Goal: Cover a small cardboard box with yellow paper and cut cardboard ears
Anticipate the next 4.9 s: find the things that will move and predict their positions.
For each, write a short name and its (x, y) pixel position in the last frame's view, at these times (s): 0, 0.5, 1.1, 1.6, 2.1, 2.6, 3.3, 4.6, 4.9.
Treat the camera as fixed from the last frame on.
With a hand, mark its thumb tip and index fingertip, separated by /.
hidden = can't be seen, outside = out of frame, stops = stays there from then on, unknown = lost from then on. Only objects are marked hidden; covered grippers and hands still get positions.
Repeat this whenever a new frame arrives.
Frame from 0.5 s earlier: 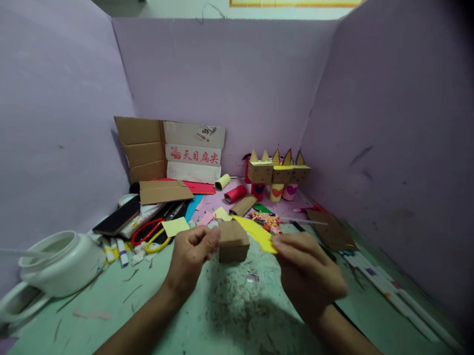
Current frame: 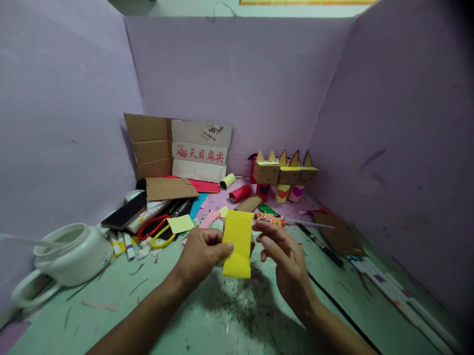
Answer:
yellow paper strip: (238, 244) (257, 237) (258, 231) (267, 225) (268, 223) (276, 217) (298, 210) (287, 214) (287, 214)
scissors with red and yellow handles: (160, 229) (160, 229) (160, 229) (166, 230) (163, 220) (178, 216) (238, 250) (240, 257) (239, 257)
left hand: (237, 246)/(228, 257) (244, 260)/(239, 270) (241, 256)/(238, 264) (156, 237)/(160, 234) (152, 227)/(154, 224) (194, 213)/(194, 213) (235, 262)/(241, 240) (230, 275)/(241, 241) (227, 272)/(239, 242)
right hand: (259, 242)/(252, 229) (255, 233)/(249, 236) (255, 237)/(249, 234) (258, 228)/(258, 225) (265, 221)/(263, 221) (275, 216)/(272, 217) (293, 211)/(288, 207) (281, 219)/(276, 215) (282, 219)/(276, 214)

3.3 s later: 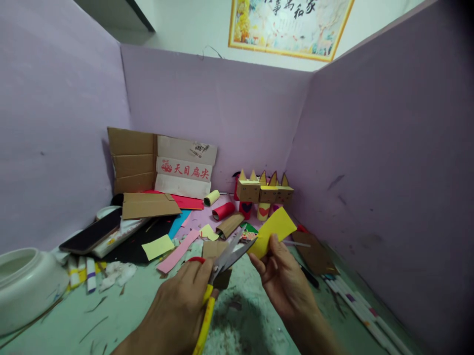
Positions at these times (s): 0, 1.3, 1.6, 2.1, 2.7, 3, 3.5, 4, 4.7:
yellow paper strip: (273, 232) (262, 236) (262, 236) (263, 236) (264, 237) (256, 241) (254, 243) (242, 250) (235, 257)
left hand: (211, 290)/(219, 264) (204, 306)/(219, 265) (201, 303)/(217, 267) (208, 300)/(220, 266) (205, 308)/(222, 272) (205, 310)/(220, 271) (201, 309)/(220, 274) (200, 303)/(217, 265) (201, 299)/(214, 267)
right hand: (268, 233)/(264, 229) (256, 242)/(252, 237) (257, 242)/(253, 236) (259, 240)/(255, 234) (259, 240)/(255, 237) (251, 244)/(243, 243) (248, 245)/(240, 243) (240, 251)/(230, 250) (233, 257)/(223, 259)

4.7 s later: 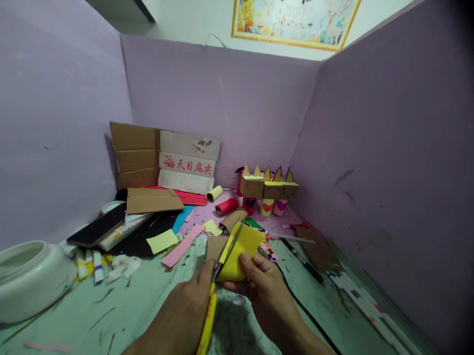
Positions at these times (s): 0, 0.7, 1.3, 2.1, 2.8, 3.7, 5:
yellow paper strip: (240, 252) (237, 254) (228, 277) (231, 268) (245, 247) (264, 234) (264, 235)
scissors with red and yellow handles: (216, 274) (215, 276) (181, 245) (205, 256) (202, 260) (209, 269) (209, 273)
left hand: (206, 292)/(218, 261) (208, 293)/(219, 270) (200, 251)/(196, 238) (213, 282)/(212, 251) (216, 266)/(212, 263) (210, 284)/(222, 261) (199, 284)/(216, 268)
right hand: (238, 252)/(227, 253) (236, 254)/(224, 258) (225, 270)/(221, 285) (240, 258)/(235, 255) (242, 247)/(239, 244) (260, 238)/(256, 238) (259, 240)/(254, 236)

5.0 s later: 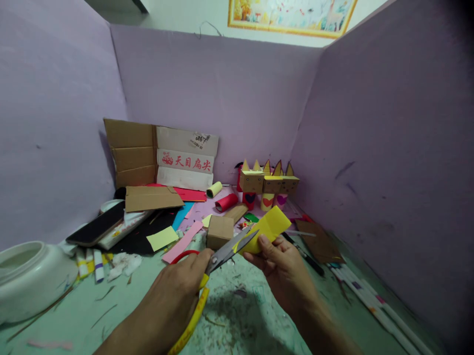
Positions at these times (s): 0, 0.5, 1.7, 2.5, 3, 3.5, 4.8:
yellow paper strip: (264, 230) (265, 230) (259, 236) (238, 257) (220, 288) (218, 294) (225, 292)
scissors with red and yellow handles: (208, 269) (207, 270) (208, 271) (169, 238) (149, 262) (142, 267) (142, 267)
left hand: (199, 280)/(216, 264) (200, 284)/(219, 266) (200, 284)/(219, 262) (167, 248)/(169, 243) (165, 242)/(161, 242) (206, 274)/(201, 287) (218, 271)/(214, 282)
right hand: (259, 235)/(254, 231) (258, 235)/(254, 231) (248, 243)/(245, 238) (237, 253)/(234, 258) (217, 286)/(215, 289) (212, 296)/(208, 296) (222, 265)/(224, 285)

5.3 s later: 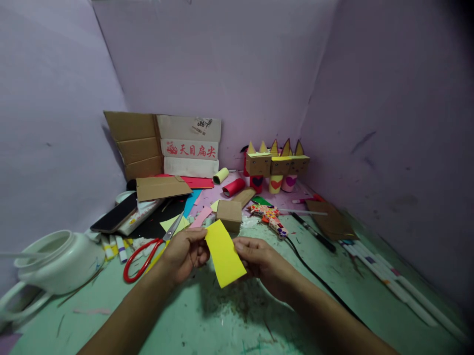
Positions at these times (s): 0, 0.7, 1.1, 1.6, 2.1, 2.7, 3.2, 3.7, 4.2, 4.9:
yellow paper strip: (225, 253) (228, 259) (238, 255) (231, 264) (216, 262) (198, 244) (180, 224) (190, 227) (200, 238) (198, 240)
small cardboard box: (229, 215) (229, 215) (229, 215) (229, 215) (229, 215) (229, 215) (223, 231) (237, 241) (243, 240) (241, 239)
right hand: (232, 245)/(221, 252) (232, 242)/(222, 252) (232, 245)/(235, 258) (228, 247)/(230, 265) (225, 251)/(227, 255) (242, 221)/(244, 218) (225, 231)/(229, 218) (247, 259)/(248, 219) (251, 239)/(254, 216) (248, 254)/(251, 221)

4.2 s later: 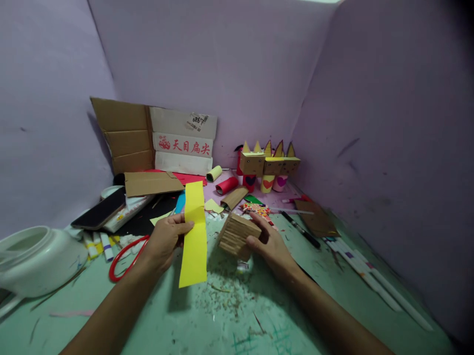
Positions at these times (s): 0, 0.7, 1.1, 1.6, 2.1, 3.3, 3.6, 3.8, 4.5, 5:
yellow paper strip: (194, 235) (192, 237) (199, 249) (200, 250) (204, 246) (206, 248) (201, 251) (203, 249) (218, 238) (196, 205)
small cardboard box: (238, 237) (237, 235) (238, 246) (239, 246) (234, 243) (236, 243) stops
left hand: (200, 226)/(199, 221) (202, 226)/(205, 222) (208, 230)/(212, 227) (209, 232)/(213, 232) (214, 230)/(214, 231) (216, 234)/(214, 233) (213, 230)/(209, 236) (216, 234)/(209, 242) (225, 239)/(212, 240) (195, 208)/(198, 209)
right hand: (245, 235)/(248, 214) (241, 250)/(246, 218) (239, 262)/(245, 222) (239, 268)/(238, 220) (244, 259)/(248, 219) (234, 265)/(239, 216) (237, 270)/(241, 215) (254, 232)/(252, 208) (254, 228)/(255, 218) (243, 247)/(253, 221)

